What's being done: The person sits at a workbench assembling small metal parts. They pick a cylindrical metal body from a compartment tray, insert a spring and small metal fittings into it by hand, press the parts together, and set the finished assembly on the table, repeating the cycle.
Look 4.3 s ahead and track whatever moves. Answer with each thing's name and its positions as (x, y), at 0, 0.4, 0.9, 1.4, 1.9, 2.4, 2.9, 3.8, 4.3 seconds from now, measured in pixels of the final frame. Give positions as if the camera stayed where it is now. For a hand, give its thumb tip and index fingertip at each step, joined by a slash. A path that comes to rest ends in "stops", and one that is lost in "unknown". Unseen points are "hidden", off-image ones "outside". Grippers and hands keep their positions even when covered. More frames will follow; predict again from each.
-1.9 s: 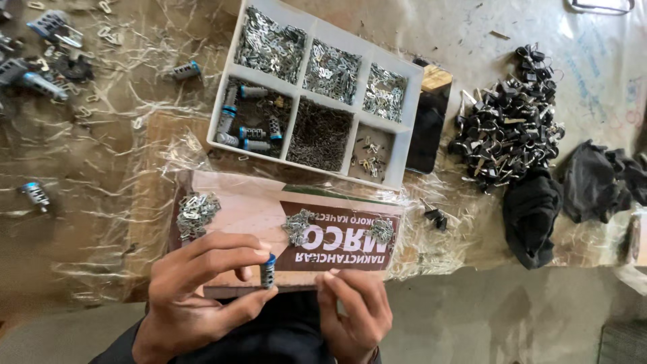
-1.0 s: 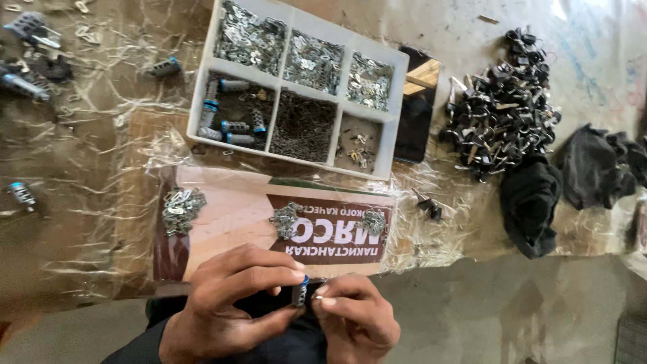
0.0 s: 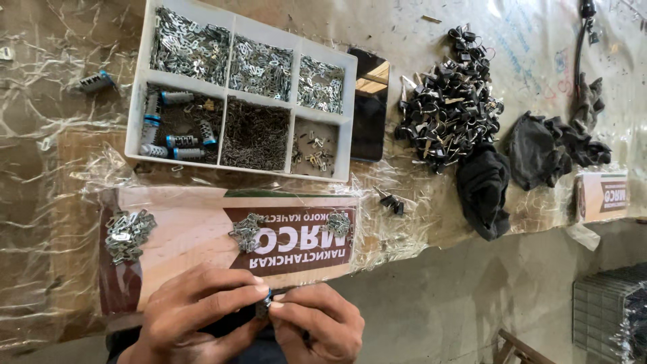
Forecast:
grey lock cylinder with blue cap: (264, 304) (270, 305) (261, 295) (118, 289) (209, 305) (246, 296) (249, 291) (273, 306) (285, 302)
left hand: (257, 314)/(258, 287) (263, 320)/(265, 285) (257, 308)/(256, 279) (136, 306)/(95, 267) (210, 316)/(196, 283) (240, 315)/(234, 278) (247, 309)/(242, 274) (265, 318)/(270, 285) (280, 318)/(281, 281)
right hand: (272, 310)/(279, 303) (280, 305)/(286, 299) (277, 293)/(279, 277) (157, 275)/(174, 218) (232, 317)/(244, 308) (277, 295)/(290, 289) (270, 303)/(281, 299) (286, 303)/(291, 283) (312, 281)/(353, 248)

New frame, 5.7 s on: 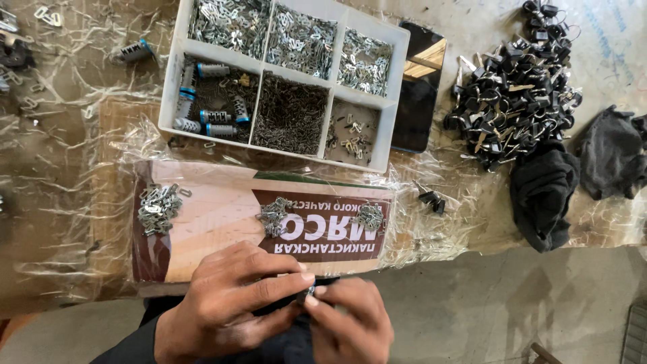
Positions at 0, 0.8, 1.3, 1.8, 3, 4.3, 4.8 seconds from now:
grey lock cylinder with blue cap: (306, 293) (265, 287) (293, 298) (291, 303) (298, 265) (275, 272) hidden
pair of black-headed keys: (432, 200) (432, 200) (432, 200) (432, 200) (449, 223) (310, 269) hidden
small flat metal lock wafer: hidden hidden (326, 285) (305, 313) hidden hidden hidden
left hand: (298, 305)/(305, 278) (263, 299)/(257, 265) (287, 315)/(290, 280) (286, 322)/(286, 280) (285, 273)/(293, 253) (266, 280)/(269, 253) (202, 238)/(187, 219)
right hand: (310, 303)/(316, 299) (285, 284)/(295, 255) (321, 293)/(337, 286) (293, 311)/(315, 311) (439, 221)/(453, 214) (293, 274)/(304, 259) (415, 65)/(435, 6)

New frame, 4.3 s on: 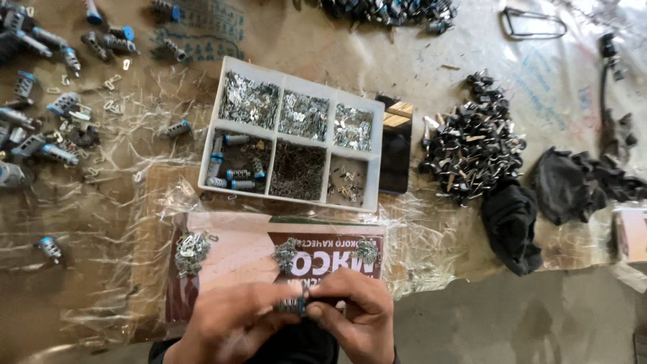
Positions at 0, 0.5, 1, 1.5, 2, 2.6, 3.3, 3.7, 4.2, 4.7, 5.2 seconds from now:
grey lock cylinder with blue cap: (237, 140) (237, 140) (237, 140) (237, 140) (237, 140) (237, 140) hidden hidden (267, 196) (289, 208) (313, 222)
pair of black-headed keys: hidden hidden hidden hidden hidden hidden (444, 120) (497, 188) (451, 213) (409, 236) (409, 236)
left hand: (283, 314)/(286, 287) (224, 279)/(213, 262) (243, 272)/(242, 249) (264, 245)/(275, 261) (280, 275)/(275, 260) (282, 280)/(275, 270) (226, 163)/(230, 146) (231, 141)/(228, 138) (253, 218)/(253, 189) (317, 287)/(346, 251) (311, 238)/(311, 201)
right hand: (307, 306)/(316, 291) (393, 132)/(402, 92) (447, 136)/(467, 118) (469, 62)/(473, 58) (488, 120)/(499, 108) (443, 89)/(441, 75) (435, 122)/(445, 112) (499, 196)/(504, 187) (404, 228)/(408, 223) (345, 269)/(353, 253) (327, 228)/(330, 225)

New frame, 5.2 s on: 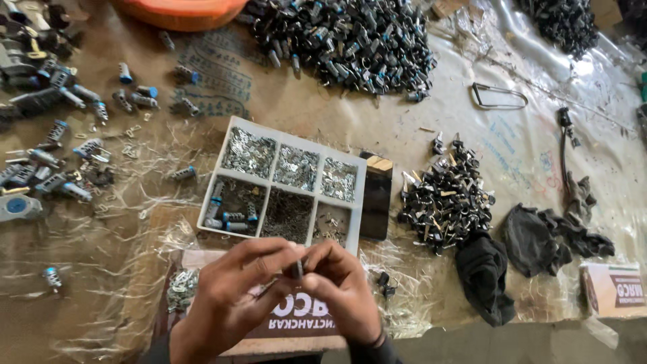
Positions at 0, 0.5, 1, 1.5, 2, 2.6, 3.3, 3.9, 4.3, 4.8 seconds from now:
grey lock cylinder with blue cap: (296, 268) (287, 210) (288, 224) (294, 231) (297, 233) (295, 230) (286, 222) (288, 225) stops
left hand: (293, 283)/(295, 249) (283, 231)/(280, 196) (289, 238)/(281, 209) (295, 245)/(285, 215) (292, 245)/(290, 217) (294, 248)/(290, 218) (288, 240)/(281, 208) (289, 241)/(284, 210) (289, 244)/(288, 213) (289, 247)/(286, 213)
right hand: (309, 274)/(312, 271) (298, 211)/(298, 202) (298, 229)/(298, 222) (310, 230)/(309, 220) (309, 237)/(311, 228) (307, 220)/(311, 202) (298, 209)/(302, 207) (302, 230)/(302, 229) (304, 236)/(303, 232) (306, 232)/(305, 236)

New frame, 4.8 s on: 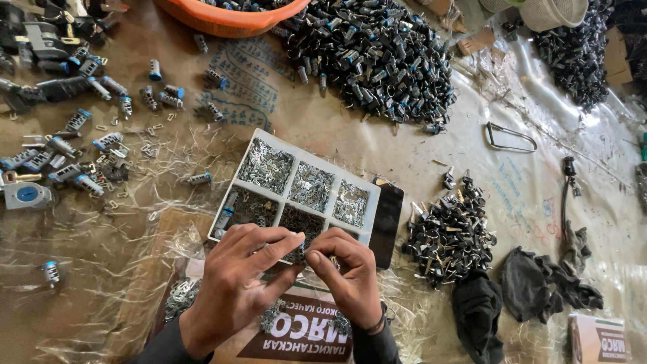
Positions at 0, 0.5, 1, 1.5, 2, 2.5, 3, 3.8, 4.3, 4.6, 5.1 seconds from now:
left hand: (294, 270)/(298, 236) (294, 270)/(301, 240) (289, 258)/(292, 224) (293, 260)/(289, 225) (295, 263)/(290, 232) (294, 264)/(292, 233) (297, 265)/(295, 233) stops
right hand: (311, 255)/(310, 258) (306, 259)/(305, 254) (305, 225)/(309, 219) (306, 244)/(307, 244) (305, 245)/(303, 249) (301, 248)/(305, 246) (304, 246)/(306, 243) (305, 251)/(306, 245) (306, 253)/(309, 250) (300, 257)/(306, 250) (302, 257)/(303, 248)

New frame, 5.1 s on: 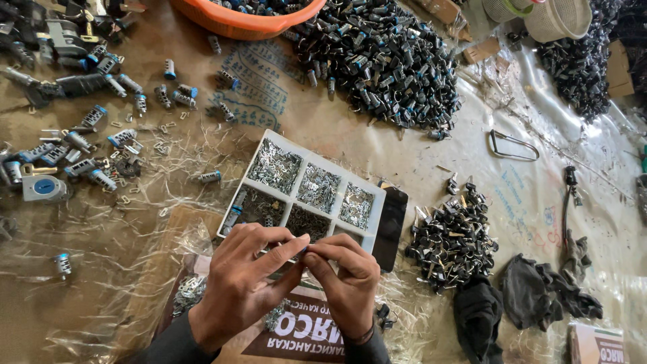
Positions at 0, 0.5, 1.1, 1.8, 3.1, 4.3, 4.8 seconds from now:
grey lock cylinder with blue cap: (300, 254) (305, 257) (300, 243) (298, 246) (306, 323) outside outside
left hand: (300, 265)/(304, 236) (301, 269)/(307, 240) (297, 260)/(294, 227) (299, 261)/(298, 229) (307, 339)/(321, 304) outside/(227, 343) outside/(238, 361)
right hand: (308, 258)/(309, 248) (307, 262)/(311, 255) (311, 227)/(315, 220) (310, 254)/(310, 244) (311, 332)/(317, 316) outside outside

